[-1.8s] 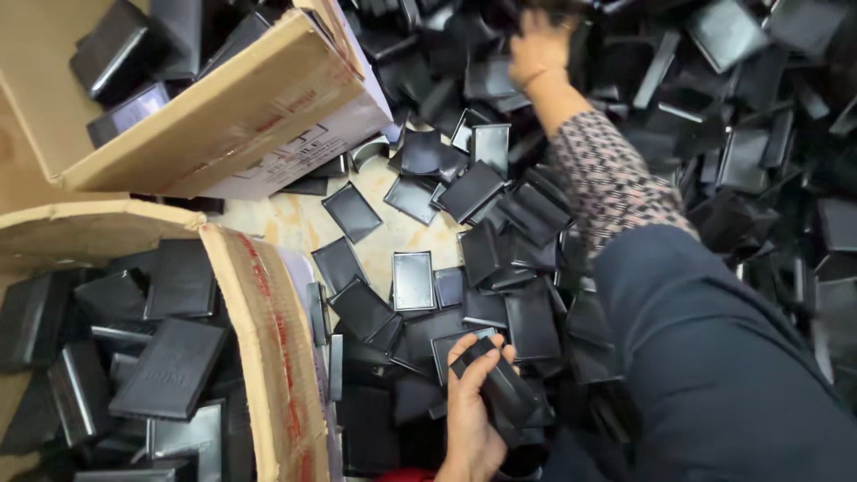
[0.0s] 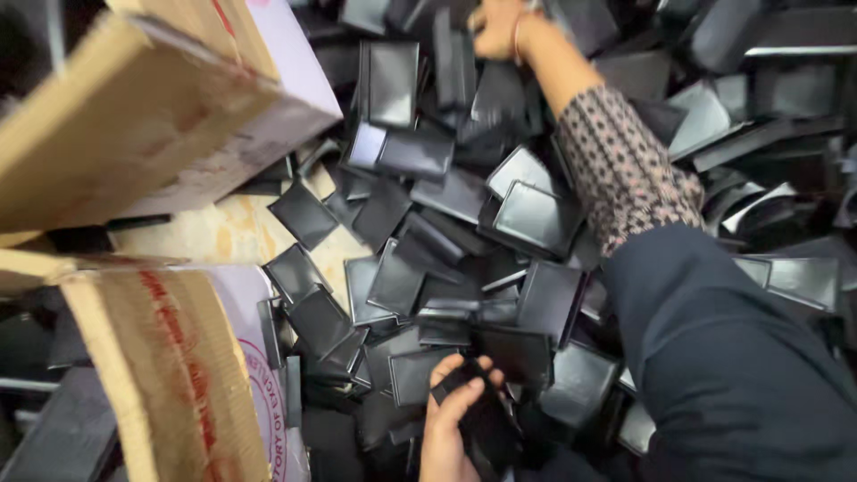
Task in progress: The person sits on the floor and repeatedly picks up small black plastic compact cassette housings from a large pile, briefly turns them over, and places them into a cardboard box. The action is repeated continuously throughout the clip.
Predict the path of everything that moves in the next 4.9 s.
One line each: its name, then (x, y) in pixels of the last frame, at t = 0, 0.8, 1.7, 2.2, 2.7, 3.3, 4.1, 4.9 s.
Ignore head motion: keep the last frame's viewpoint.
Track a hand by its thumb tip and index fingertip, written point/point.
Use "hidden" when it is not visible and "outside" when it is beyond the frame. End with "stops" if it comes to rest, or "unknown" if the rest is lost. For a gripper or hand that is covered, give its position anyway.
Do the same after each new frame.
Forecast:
black plastic case half: (479, 415) (437, 320) (521, 481) (458, 451) (464, 473) outside outside hidden
ribbed black plastic case half: hidden (566, 352) (533, 445) outside outside outside outside hidden
left hand: (469, 384)/(456, 357) (435, 280)/(423, 268) (485, 411)/(540, 421) (478, 443)/(463, 401) (408, 443)/(457, 391) (441, 444)/(487, 387) outside (412, 358)/(364, 339)
right hand: (449, 68)/(461, 38) (571, 379)/(543, 341) (579, 449)/(587, 424) outside outside/(583, 476) outside (554, 367)/(553, 354) (713, 444)/(695, 418)

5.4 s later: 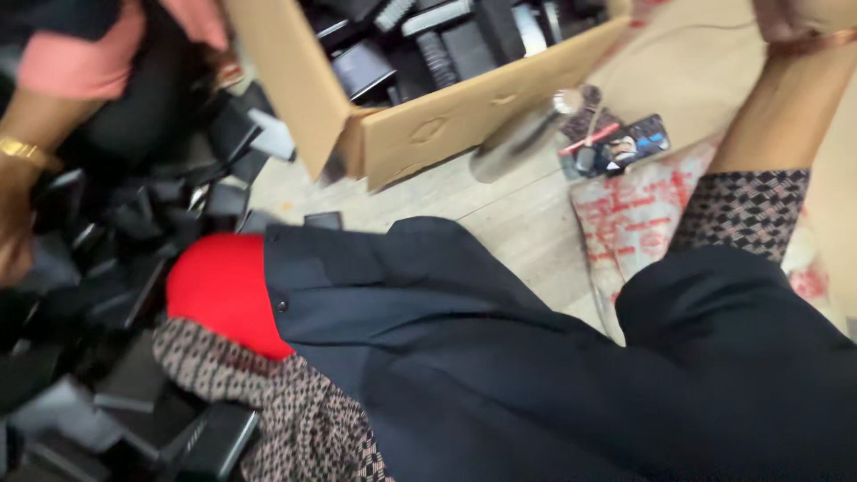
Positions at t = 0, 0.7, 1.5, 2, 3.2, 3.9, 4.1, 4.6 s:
left hand: (54, 149)/(35, 172) (107, 364)/(114, 377) outside outside outside outside outside outside
right hand: (687, 9)/(686, 7) (597, 89)/(619, 87) (227, 372)/(206, 368) (128, 476)/outside outside (215, 473)/(196, 479) (243, 471)/(212, 475) (114, 478)/(102, 469)

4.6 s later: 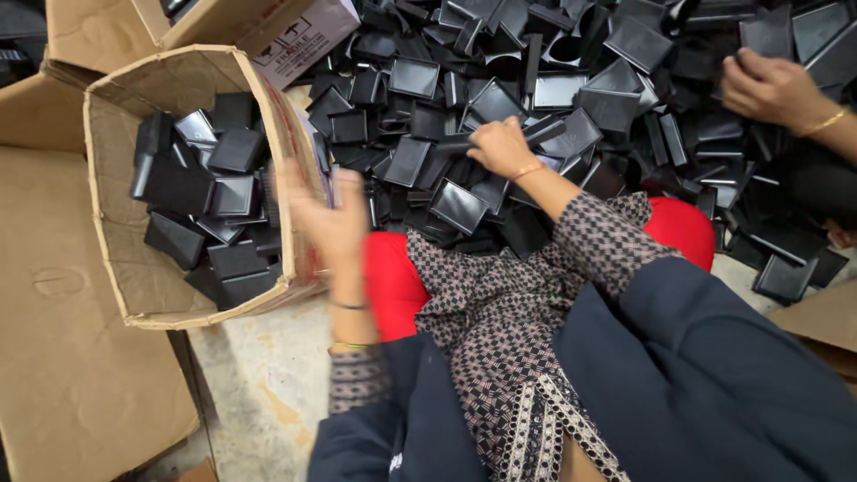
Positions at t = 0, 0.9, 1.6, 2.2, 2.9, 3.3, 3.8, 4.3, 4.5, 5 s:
black plastic case half: hidden (451, 259) (460, 225) (477, 218) hidden hidden hidden hidden hidden hidden
ribbed black plastic case half: (462, 143) (473, 190) (467, 205) (483, 213) hidden hidden hidden hidden hidden hidden
ribbed black plastic case half: hidden hidden hidden hidden (585, 161) (634, 156) (518, 170) (483, 208) (499, 204) (237, 148)
black plastic case half: hidden hidden hidden hidden (516, 238) (542, 213) (469, 203) (478, 214) (497, 211) (237, 151)
left hand: (345, 180)/(289, 171) (436, 217)/(442, 216) (412, 183)/(439, 165) (440, 198)/(479, 189) (498, 240)/(505, 220) (537, 234)/(538, 185) (424, 173)/(459, 158) (432, 178)/(468, 173) (460, 178)/(467, 188) (228, 167)/(177, 185)
right hand: (473, 154)/(480, 147) (487, 211)/(488, 195) (472, 230)/(468, 199) (485, 237)/(490, 203) (591, 188)/(599, 165) (636, 182)/(646, 158) (527, 192)/(526, 163) (489, 249)/(490, 202) (511, 239)/(517, 219) (513, 101)/(522, 100)

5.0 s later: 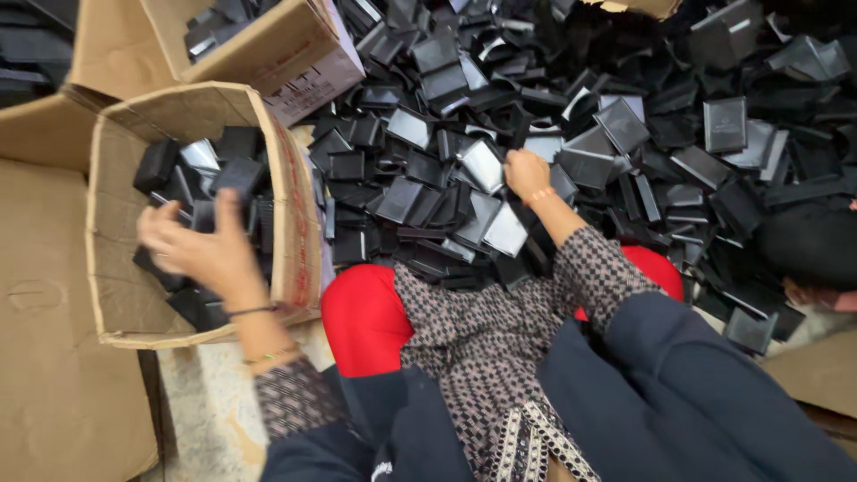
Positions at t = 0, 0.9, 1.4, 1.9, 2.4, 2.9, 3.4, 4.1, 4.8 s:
black plastic case half: hidden (421, 208) (426, 206) (426, 213) (422, 208) (412, 227) (426, 257) (483, 229) (462, 257)
left hand: (228, 197)/(175, 210) (401, 184)/(394, 176) (401, 185)/(397, 183) (408, 186)/(405, 185) (402, 172)/(402, 172) (390, 191)/(396, 192) (407, 222)/(408, 230) (471, 219)/(475, 216) (412, 222)/(451, 215)
right hand: (500, 157)/(508, 157) (449, 103)/(454, 101) (464, 81)/(475, 92) (446, 156)/(430, 117) (497, 192)/(478, 169) (484, 192)/(487, 165) (492, 215)/(493, 212) (491, 261)/(503, 215) (473, 281)/(473, 245)

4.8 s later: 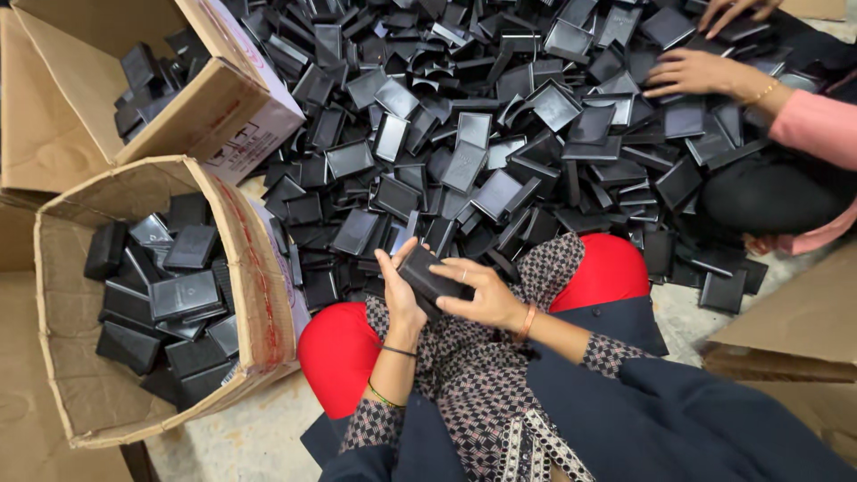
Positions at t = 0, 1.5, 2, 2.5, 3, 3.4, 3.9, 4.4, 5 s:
black plastic case half: (431, 280) (203, 277) hidden hidden hidden hidden hidden hidden hidden
black plastic case half: hidden hidden (397, 270) (419, 285) (428, 262) (429, 258) (430, 276) hidden hidden
left hand: (376, 255)/(414, 239) (301, 273)/(283, 274) (376, 247)/(371, 234) (395, 242)/(423, 244) (390, 236)/(408, 220) (419, 246)/(408, 229) (407, 267)/(398, 247) (327, 267)/(308, 258) (473, 278)/(469, 253)
right hand: (444, 302)/(438, 267) (445, 208)/(463, 189) (415, 201)/(420, 192) (453, 220)/(446, 211) (443, 270)/(446, 238) (434, 280)/(435, 247) (445, 283)/(441, 264) (641, 269)/(643, 264) (708, 279)/(720, 283)

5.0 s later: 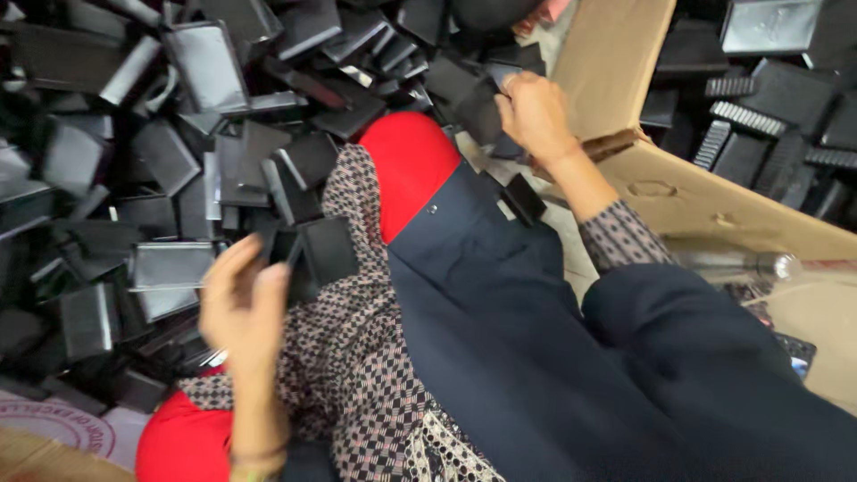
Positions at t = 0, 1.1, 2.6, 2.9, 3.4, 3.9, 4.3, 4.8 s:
black plastic case half: hidden (210, 343) (256, 317) (218, 386) outside stops
ribbed black plastic case half: hidden hidden hidden hidden (195, 188) (248, 235) (249, 276) (237, 277)
left hand: (278, 271)/(252, 249) (161, 360)/(161, 329) (178, 341)/(217, 298) (203, 402)/(181, 421) (132, 374)/(107, 389) (208, 255)/(256, 234) (173, 292)/(185, 252) (181, 294)/(192, 255)
right hand: (497, 98)/(508, 95) (463, 102)/(476, 81) (298, 338)/(256, 311) (287, 340)/(261, 325) (221, 195)/(195, 186) (273, 244)/(255, 215) (268, 291)/(247, 254) (252, 299)/(219, 271)

